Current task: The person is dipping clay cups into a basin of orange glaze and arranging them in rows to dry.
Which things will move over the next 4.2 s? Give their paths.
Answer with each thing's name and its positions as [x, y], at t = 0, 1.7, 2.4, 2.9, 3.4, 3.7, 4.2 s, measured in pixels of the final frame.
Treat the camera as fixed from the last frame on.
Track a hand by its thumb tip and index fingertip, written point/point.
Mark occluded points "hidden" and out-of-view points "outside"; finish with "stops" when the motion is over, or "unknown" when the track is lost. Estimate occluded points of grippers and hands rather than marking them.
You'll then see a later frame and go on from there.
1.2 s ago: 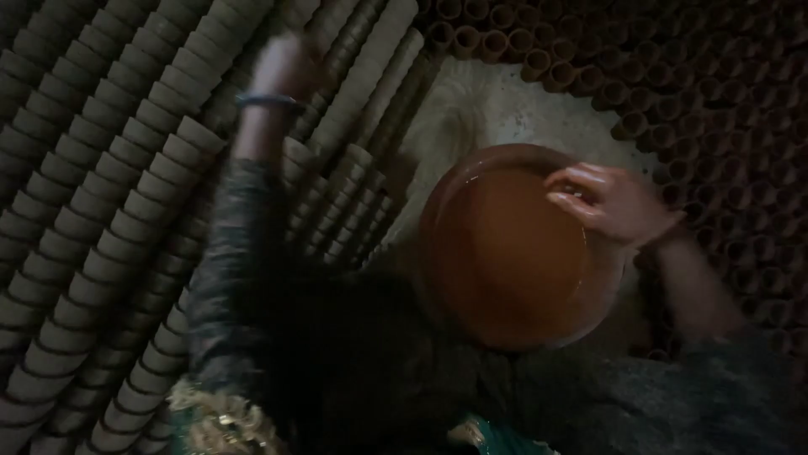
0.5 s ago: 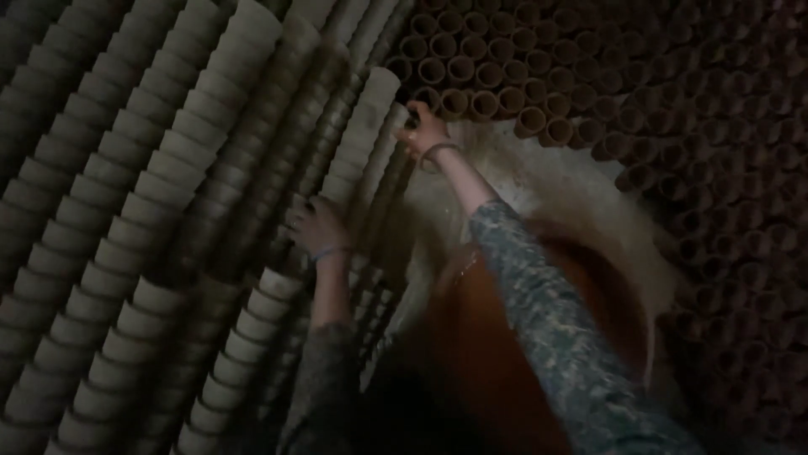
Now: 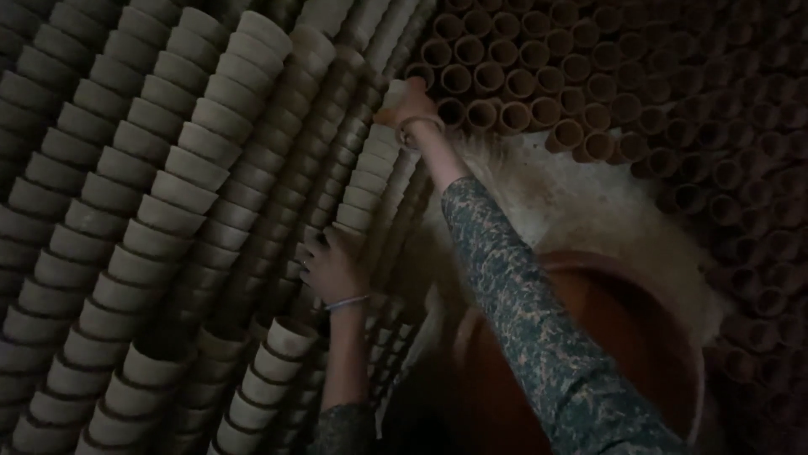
tall stack of gray clay cups: [372, 167] [405, 181] [392, 209] [378, 221] [453, 249] [465, 275] [457, 309]
left hand: [343, 250]/[322, 228] [388, 258]/[357, 234] [371, 254]/[345, 233] [367, 254]/[328, 232] [444, 262]/[411, 230] [460, 310]/[434, 275] [463, 347]/[437, 309]

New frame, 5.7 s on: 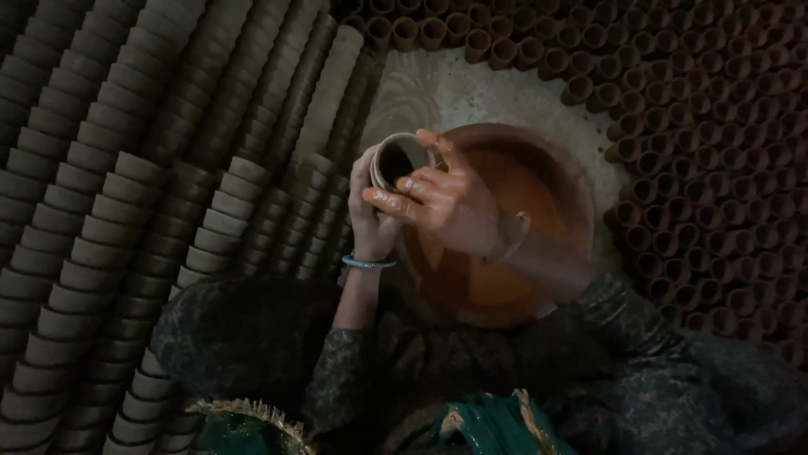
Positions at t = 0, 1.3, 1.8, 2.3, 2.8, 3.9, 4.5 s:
tall stack of gray clay cups: [399, 171] [407, 179] [410, 192] [411, 184] [403, 181] [396, 185] [400, 188]
bunch of small clay cups: hidden hidden hidden [462, 129] [443, 147] [442, 196] [460, 183]
left hand: [414, 189]/[376, 145] [428, 188]/[401, 144] [435, 195]/[410, 157] [445, 200]/[406, 152] [433, 197]/[394, 150] [420, 201]/[394, 161] [421, 203]/[394, 159]
right hand: [399, 185]/[363, 184] [401, 199]/[357, 188] [395, 192]/[387, 160] [468, 99]/[479, 109] [431, 141]/[428, 138] [449, 205]/[421, 192] [474, 182]/[440, 156]

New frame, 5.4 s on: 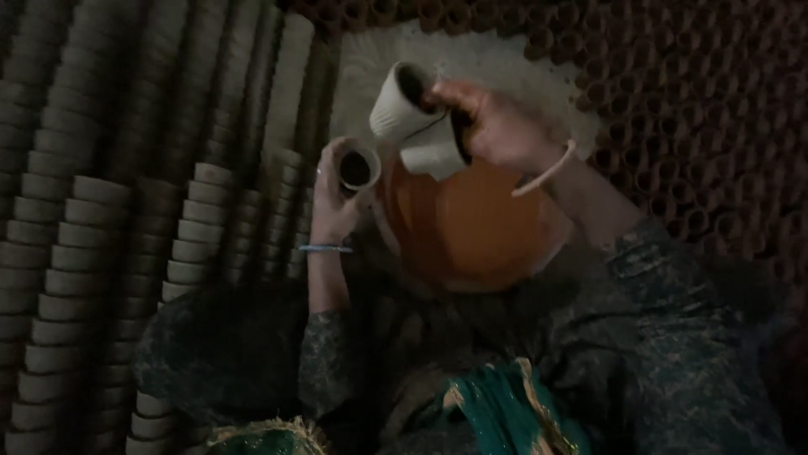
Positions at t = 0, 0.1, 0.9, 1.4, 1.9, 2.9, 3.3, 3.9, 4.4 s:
tall stack of gray clay cups: [356, 169] [355, 165] [349, 180] [348, 179] [345, 180] [340, 183] [337, 184] [331, 186] [329, 188]
bunch of small clay cups: [420, 124] [439, 132] [487, 182] [476, 179] [465, 179] [438, 199] [444, 192] [449, 183] [456, 167]
left hand: [370, 186]/[349, 138] [371, 183]/[351, 137] [359, 200]/[345, 148] [357, 201]/[343, 149] [364, 197]/[341, 151] [357, 198]/[337, 152] [347, 203]/[333, 156] [342, 205]/[324, 158] [343, 205]/[321, 159]
right hand: [455, 138]/[423, 110] [469, 144]/[444, 115] [479, 197]/[475, 183] [468, 199]/[453, 186] [460, 216]/[441, 194] [450, 221]/[452, 213] [459, 185]/[451, 180] [472, 188]/[462, 180] [477, 174]/[465, 160]

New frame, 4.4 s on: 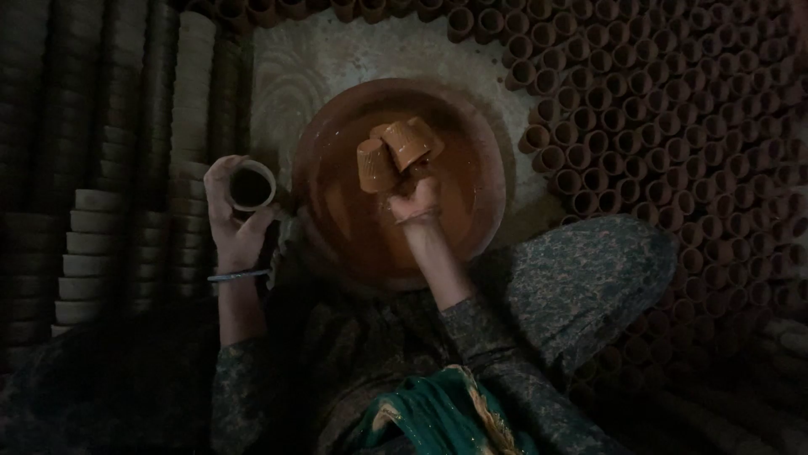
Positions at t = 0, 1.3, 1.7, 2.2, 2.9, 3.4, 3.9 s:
bunch of small clay cups: [396, 152] [407, 144] [409, 141] [427, 97] [398, 188] [418, 154] [411, 136]
left hand: [272, 205]/[239, 157] [278, 201]/[239, 156] [281, 201]/[243, 155] [275, 198]/[238, 151] [286, 203]/[249, 156] stops
right hand: [419, 157]/[406, 144] [434, 150]/[418, 137] [440, 150]/[419, 138] [472, 120]/[448, 99] [424, 187]/[414, 182] [448, 175]/[436, 163] [426, 172]/[425, 148]

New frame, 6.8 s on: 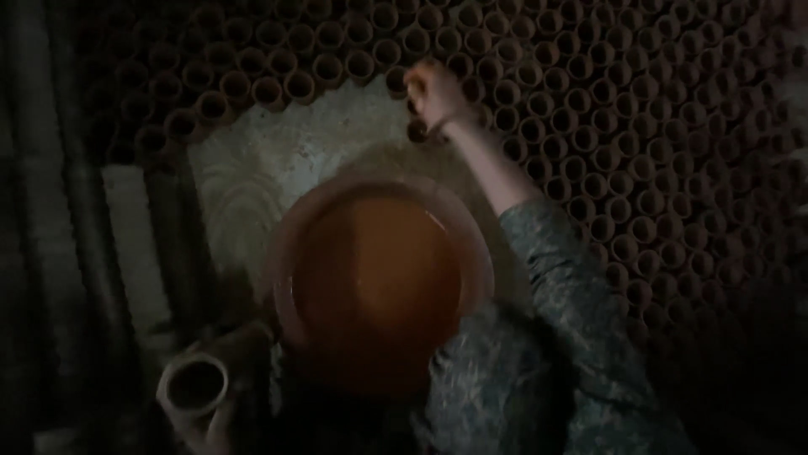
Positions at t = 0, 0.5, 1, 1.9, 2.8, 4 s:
tall stack of gray clay cups: [217, 369] [206, 389] [209, 383] [217, 365] [238, 351] [236, 361]
bunch of small clay cups: [428, 111] [400, 117] stops
bunch of small clay cups: hidden hidden hidden hidden [207, 357] [271, 324]
left hand: [217, 391]/[229, 381] [224, 407]/[231, 397] unknown
right hand: [414, 88]/[412, 77] [438, 156]/[438, 131] [432, 161]/[449, 131] [252, 399]/[186, 410] [226, 364]/[213, 361] [276, 333]/[253, 340]

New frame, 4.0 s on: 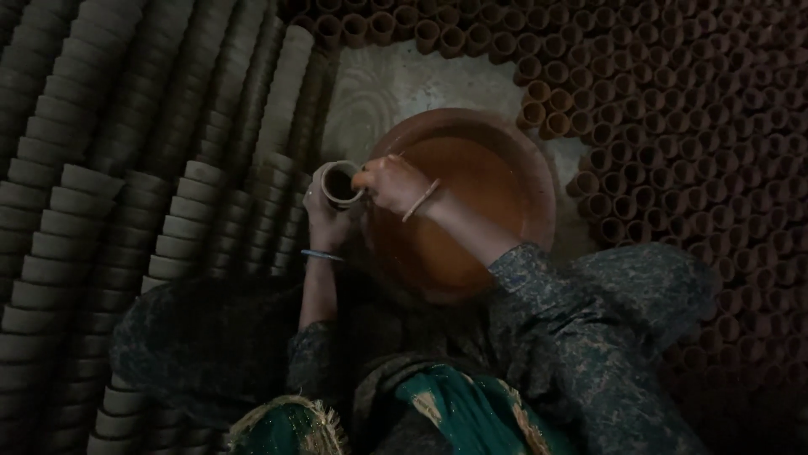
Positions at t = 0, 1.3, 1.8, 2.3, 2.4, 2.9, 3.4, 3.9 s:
tall stack of gray clay cups: [340, 186] [334, 197] [327, 195] [326, 198] [326, 198] [321, 196] [324, 195] [317, 195]
bunch of small clay cups: [376, 181] [382, 147] [472, 188] [450, 200] [440, 199] [425, 208] [438, 207] [429, 204]
left hand: [366, 193]/[338, 164] [351, 205]/[313, 171] [346, 206]/[308, 171] stops
right hand: [375, 190]/[355, 183] [404, 160]/[396, 132] [464, 207]/[467, 206] [443, 212]/[444, 205] [436, 206]/[437, 200] [439, 213]/[436, 198] [427, 216]/[425, 203] [437, 200]/[441, 206]

